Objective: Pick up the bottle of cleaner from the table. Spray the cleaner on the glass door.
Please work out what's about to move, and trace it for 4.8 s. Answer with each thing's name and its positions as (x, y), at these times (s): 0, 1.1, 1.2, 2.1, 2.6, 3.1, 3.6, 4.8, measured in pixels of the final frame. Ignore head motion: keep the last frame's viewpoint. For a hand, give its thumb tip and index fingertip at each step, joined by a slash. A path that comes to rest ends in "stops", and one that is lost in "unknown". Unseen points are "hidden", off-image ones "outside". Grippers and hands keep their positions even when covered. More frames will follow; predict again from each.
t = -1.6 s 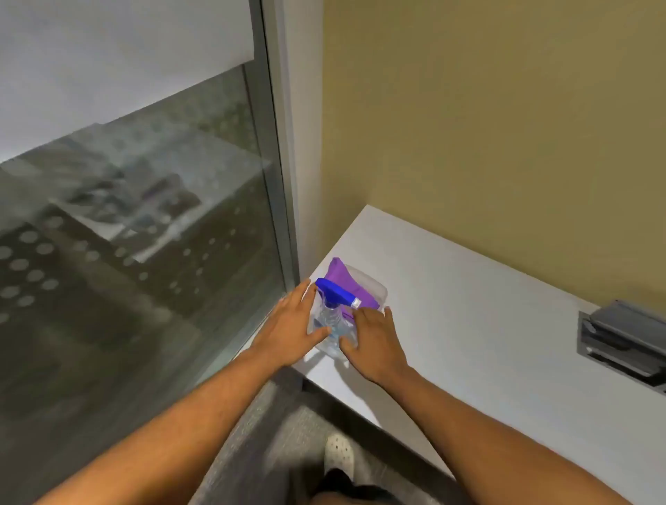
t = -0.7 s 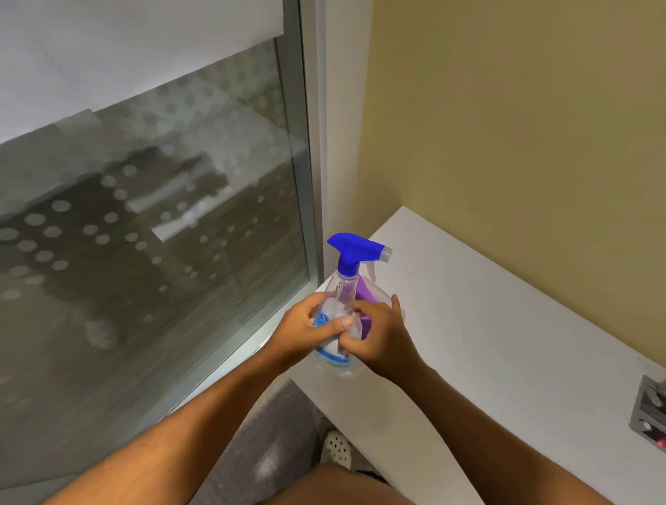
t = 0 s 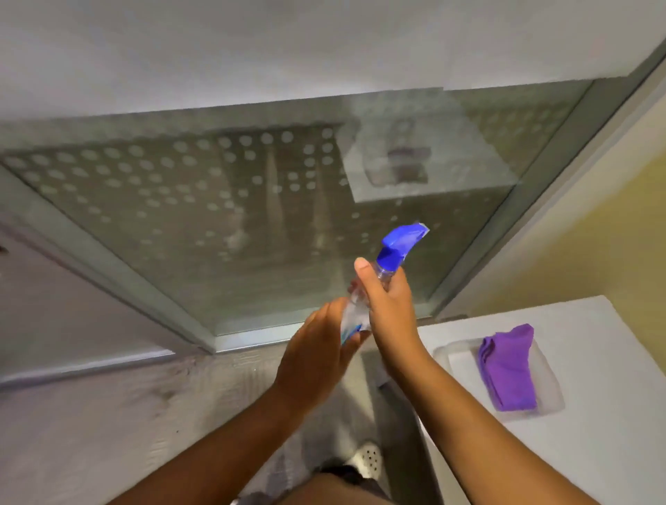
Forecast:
clear spray bottle with blue trigger head: (371, 294) outside outside outside outside hidden hidden hidden
left hand: (365, 329)/(348, 307) outside outside outside outside unknown
right hand: (359, 263)/(362, 275) outside outside outside outside unknown

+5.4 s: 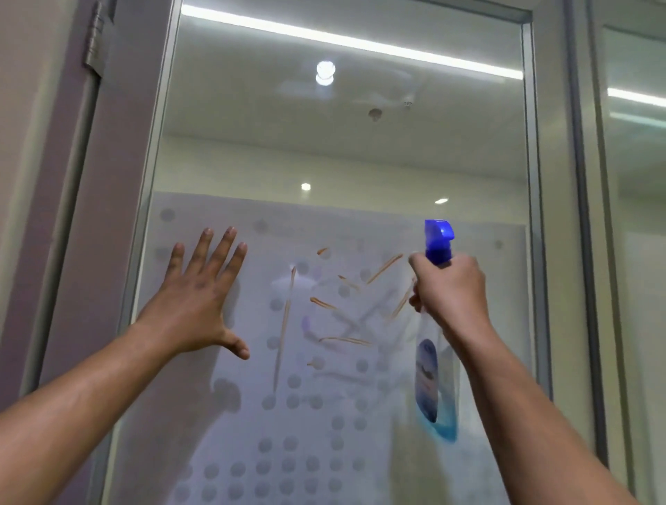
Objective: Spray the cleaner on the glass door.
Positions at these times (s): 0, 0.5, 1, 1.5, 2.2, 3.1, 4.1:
clear spray bottle with blue trigger head: (437, 333) (314, 312) (463, 373) (341, 410) (427, 429) (447, 436) (496, 365)
right hand: (418, 261)/(417, 281) (298, 298)/(313, 316) (455, 296)/(453, 320) (304, 341)/(323, 364) (420, 346)/(427, 370) (436, 352)/(443, 371) (470, 287)/(474, 303)

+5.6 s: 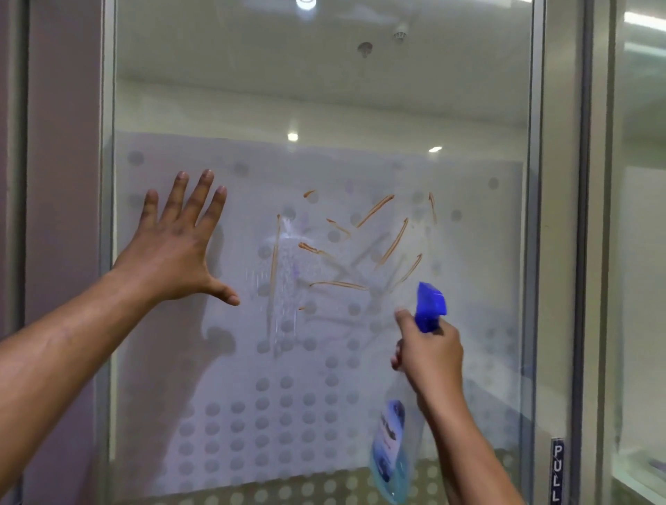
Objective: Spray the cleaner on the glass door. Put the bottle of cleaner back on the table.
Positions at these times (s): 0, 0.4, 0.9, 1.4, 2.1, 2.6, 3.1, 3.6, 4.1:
clear spray bottle with blue trigger head: (408, 394) (401, 400) (482, 425) outside outside outside outside outside outside
left hand: (248, 304)/(221, 181) (246, 302)/(219, 181) (330, 327)/(301, 255) outside unknown
right hand: (401, 311)/(405, 336) (386, 321)/(393, 346) (443, 341)/(450, 365) outside outside outside outside outside outside

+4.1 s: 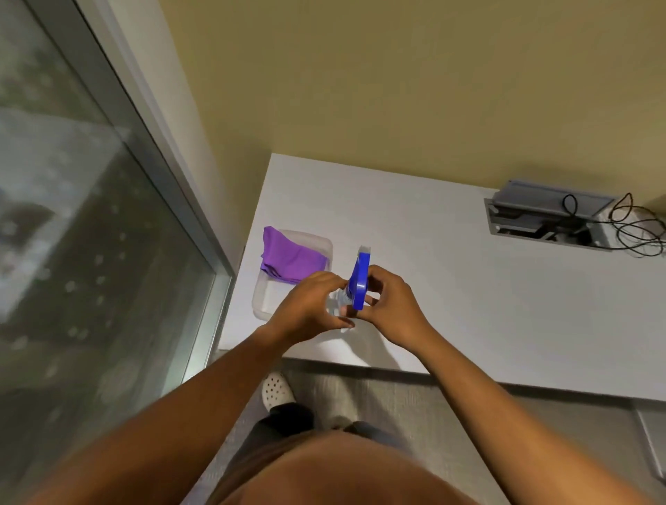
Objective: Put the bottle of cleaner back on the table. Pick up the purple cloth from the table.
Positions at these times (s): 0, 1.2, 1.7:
clear spray bottle with blue trigger head: (347, 299) (352, 286) (352, 286)
left hand: (357, 322)/(349, 287) (314, 266)/(294, 240) (287, 234)/(284, 240)
right hand: (341, 309)/(352, 279) (370, 263)/(369, 247) (331, 210)/(328, 209)

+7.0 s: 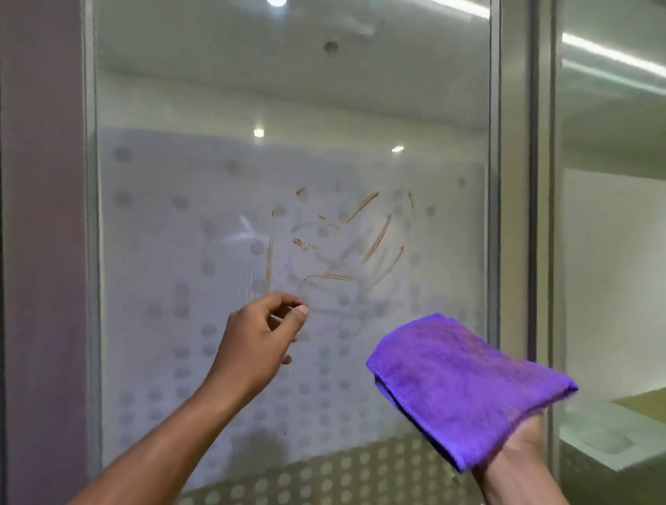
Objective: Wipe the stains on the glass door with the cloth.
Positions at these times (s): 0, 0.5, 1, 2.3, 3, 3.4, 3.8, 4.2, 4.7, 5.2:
purple cloth: hidden (482, 205) (423, 201) (439, 206) (435, 262) (458, 308) (412, 328) (381, 361) (363, 395) (380, 307)
left hand: (299, 305)/(306, 307) (239, 204)/(221, 165) (240, 210)/(217, 163) (239, 210)/(216, 163) (242, 210)/(217, 163) (236, 264)/(215, 212) (234, 270)/(209, 220) (242, 276)/(221, 223) stops

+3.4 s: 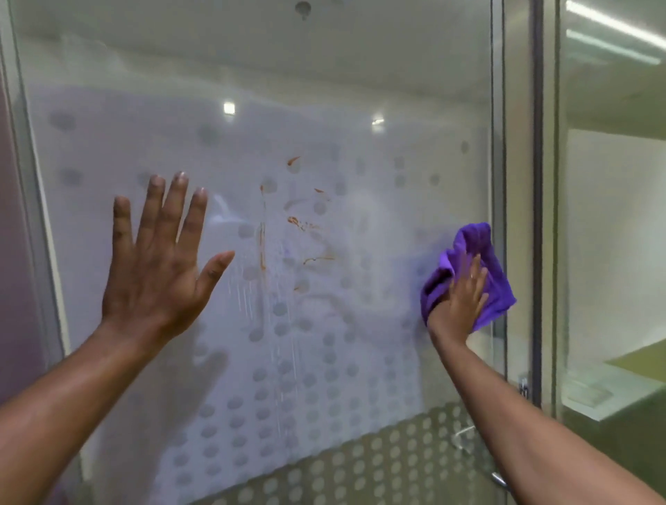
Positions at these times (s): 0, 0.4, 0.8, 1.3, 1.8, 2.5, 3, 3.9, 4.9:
purple cloth: (468, 281) (421, 306) (392, 343) (375, 380) (388, 286) (306, 183) (332, 210) (335, 296) (340, 375)
left hand: (224, 248)/(192, 187) (222, 255)/(185, 196) (232, 261)/(201, 200) (231, 258)/(198, 199) (228, 259)/(198, 202) (175, 214)/(141, 153) (178, 213)/(145, 156) (181, 217)/(155, 159) (183, 217)/(154, 158)
right hand: (453, 278)/(469, 255) (406, 317)/(406, 284) (364, 356)/(371, 318) (346, 382)/(360, 348) (362, 292)/(371, 255) (295, 198)/(275, 164) (318, 221)/(308, 183) (316, 318)/(306, 274) (320, 389)/(322, 352)

